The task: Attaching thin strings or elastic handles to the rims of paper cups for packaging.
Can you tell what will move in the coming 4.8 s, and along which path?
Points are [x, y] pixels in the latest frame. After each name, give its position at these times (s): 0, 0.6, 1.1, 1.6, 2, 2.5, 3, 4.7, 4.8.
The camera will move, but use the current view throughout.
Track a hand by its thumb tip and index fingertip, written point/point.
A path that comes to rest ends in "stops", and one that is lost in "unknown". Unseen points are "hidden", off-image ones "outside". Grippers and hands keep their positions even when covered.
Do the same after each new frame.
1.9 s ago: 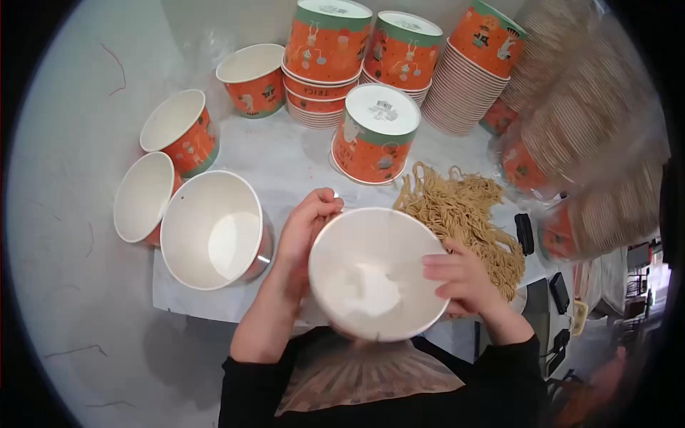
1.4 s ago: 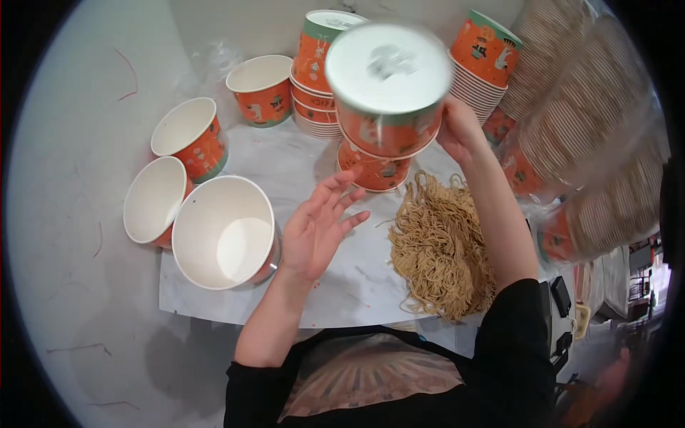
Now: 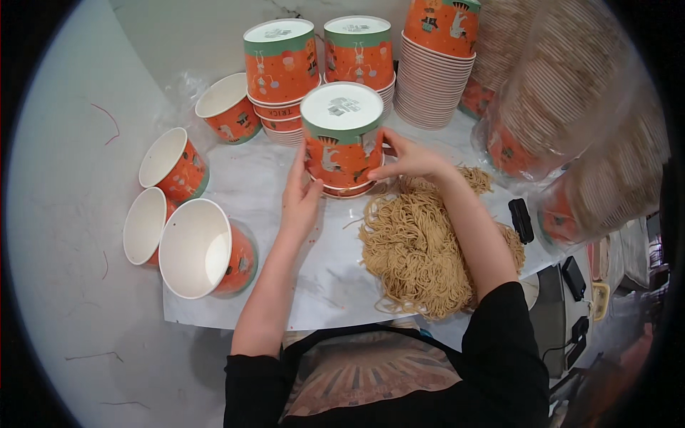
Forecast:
orange paper cup with green base: [207, 249] [207, 249] [207, 249] [207, 249] [207, 249] [207, 249] [207, 249] [274, 247] [270, 245]
left hand: [321, 183]/[303, 141] [318, 189]/[293, 152] [332, 201]/[313, 162] [339, 200]/[311, 159] [339, 201]/[314, 162] [327, 204]/[309, 174] [320, 202]/[299, 165] [238, 271]/[225, 246] [238, 271]/[224, 246]
right hand: [373, 177]/[365, 134] [368, 169]/[372, 117] [373, 170]/[377, 121] [370, 179]/[385, 133] [372, 169]/[384, 130] [483, 385]/[465, 375] [458, 391]/[440, 380] [205, 182]/[197, 174] [222, 220]/[207, 207]

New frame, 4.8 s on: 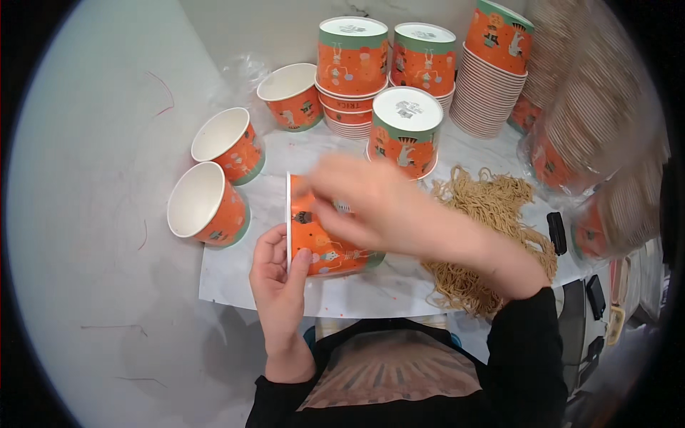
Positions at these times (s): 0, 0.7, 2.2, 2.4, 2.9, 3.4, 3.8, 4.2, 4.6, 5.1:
orange paper cup with green base: [332, 230] [355, 216] [363, 220] [364, 220] [363, 224] [361, 228] [358, 230] [354, 230] [354, 229] [357, 223]
thin tan string: hidden [350, 217] [350, 243] [351, 240] hidden hidden hidden hidden hidden [358, 245]
left hand: [307, 250]/[294, 224] [341, 248]/[329, 225] [337, 247]/[337, 243] [315, 244]/[317, 229] [322, 255]/[333, 236] [336, 256]/[340, 235] [348, 260]/[349, 242] [349, 260]/[351, 242] [350, 259]/[351, 240] [355, 255]/[352, 243]
right hand: [317, 192]/[304, 177] [362, 256]/[344, 236] [356, 249]/[354, 238] [357, 246]/[358, 236] [359, 261]/[361, 244] [364, 252]/[360, 241] [369, 249]/[365, 240] [373, 251]/[370, 241] [377, 248]/[374, 237] [372, 251]/[374, 243]

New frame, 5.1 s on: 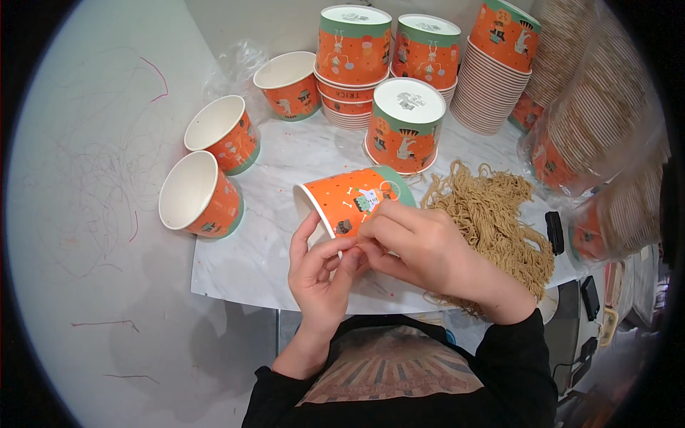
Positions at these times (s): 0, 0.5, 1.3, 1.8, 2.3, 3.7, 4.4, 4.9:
orange paper cup with green base: [354, 216] [371, 230] [373, 235] [375, 235] [375, 263] [391, 282] [390, 275] [389, 271]
thin tan string: [356, 240] [358, 244] hidden hidden [382, 234] [355, 201] stops
left hand: [353, 250]/[350, 237] [342, 244]/[345, 236] [334, 253]/[341, 228] [339, 249]/[350, 236] [343, 239]/[348, 236] [315, 177]/[329, 147] [344, 197]/[352, 188] [350, 204]/[356, 191]
right hand: [371, 247]/[374, 239] [364, 254]/[363, 238] [369, 246]/[367, 234] [368, 246]/[362, 238] [413, 228]/[411, 215] [362, 221]/[364, 216] [368, 202]/[367, 197] [375, 198]/[375, 196]

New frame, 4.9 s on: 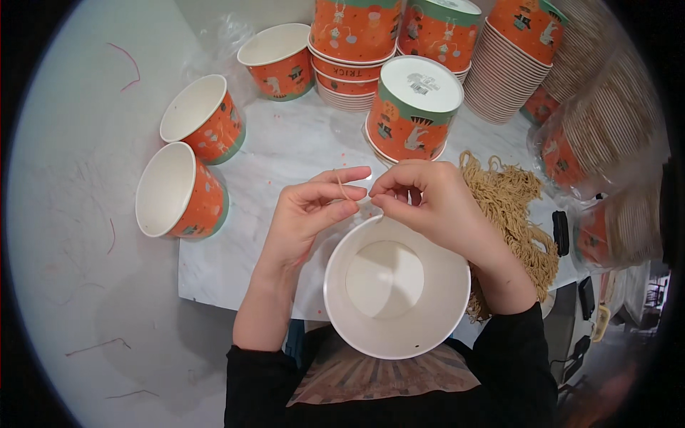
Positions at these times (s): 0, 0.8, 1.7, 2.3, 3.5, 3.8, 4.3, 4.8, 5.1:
orange paper cup with green base: [397, 286] [396, 289] [392, 286] [391, 288] [387, 274] stops
left hand: [352, 207]/[360, 192] [356, 213]/[352, 202] [350, 198]/[352, 208] [352, 197]/[358, 208] [353, 191]/[351, 185] [356, 192]/[357, 188] [358, 191]/[354, 185] [351, 196]/[348, 187] [347, 204]/[351, 203]
right hand: [382, 201]/[383, 197] [376, 215]/[377, 207] [362, 220]/[370, 202] [364, 216]/[369, 205] [371, 193]/[376, 186] [370, 192]/[378, 185] [369, 202]/[377, 189] [371, 194]/[374, 191] [370, 194]/[373, 193]

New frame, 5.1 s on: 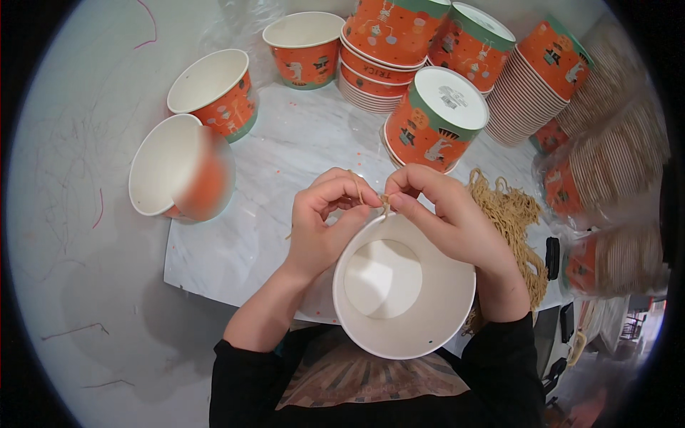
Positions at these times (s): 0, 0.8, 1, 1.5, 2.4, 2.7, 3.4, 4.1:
orange paper cup with green base: [404, 285] [402, 286] [402, 286] [403, 286] [407, 293] [407, 295] [406, 307] [391, 309]
thin tan string: [385, 201] [379, 206] [377, 204] [377, 206] [383, 222] [377, 224] [379, 219] [380, 231]
left hand: [367, 206]/[372, 206] [373, 195]/[373, 198] [366, 190]/[368, 191] [358, 186]/[362, 191] [375, 221]/[375, 203] [363, 219]/[365, 205] [369, 185]/[381, 179] [338, 164]/[352, 162]
right hand: [396, 199]/[397, 198] [387, 218]/[399, 206] [390, 217]/[397, 207] [401, 218]/[406, 210] [399, 223]/[404, 215] [397, 230]/[404, 221] [374, 209]/[377, 218] [377, 216]/[379, 235]

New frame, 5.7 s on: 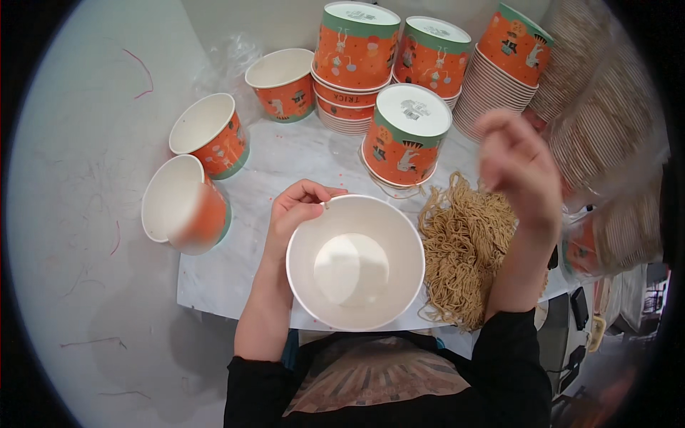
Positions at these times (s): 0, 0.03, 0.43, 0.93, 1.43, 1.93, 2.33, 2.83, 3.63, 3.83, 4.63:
orange paper cup with green base: [355, 262] [355, 259] [364, 242] [364, 242] [352, 234] [358, 224] [359, 225] [353, 228] [369, 260] [380, 270] [399, 280]
thin tan string: [325, 203] [325, 201] [381, 235] [382, 257] [418, 266] [371, 241] hidden hidden [378, 217] [392, 218] [377, 211]
left hand: [320, 212]/[326, 202] [319, 210]/[325, 199] [351, 239]/[347, 223] [375, 253]/[367, 262] [379, 304]/[397, 275] [368, 266]/[348, 220] [369, 263]/[349, 216] [343, 250]/[346, 220] [346, 233]/[345, 229] [360, 231]/[358, 222] [372, 200]/[373, 198]
right hand: [503, 149]/[488, 122] [477, 173]/[461, 148] [396, 235]/[390, 218] [401, 263]/[397, 254] [433, 257]/[441, 252] [385, 244]/[390, 227] [386, 242]/[393, 228] [379, 240]/[387, 226] [410, 217]/[413, 207] [414, 223]/[405, 212] [397, 219]/[394, 211]

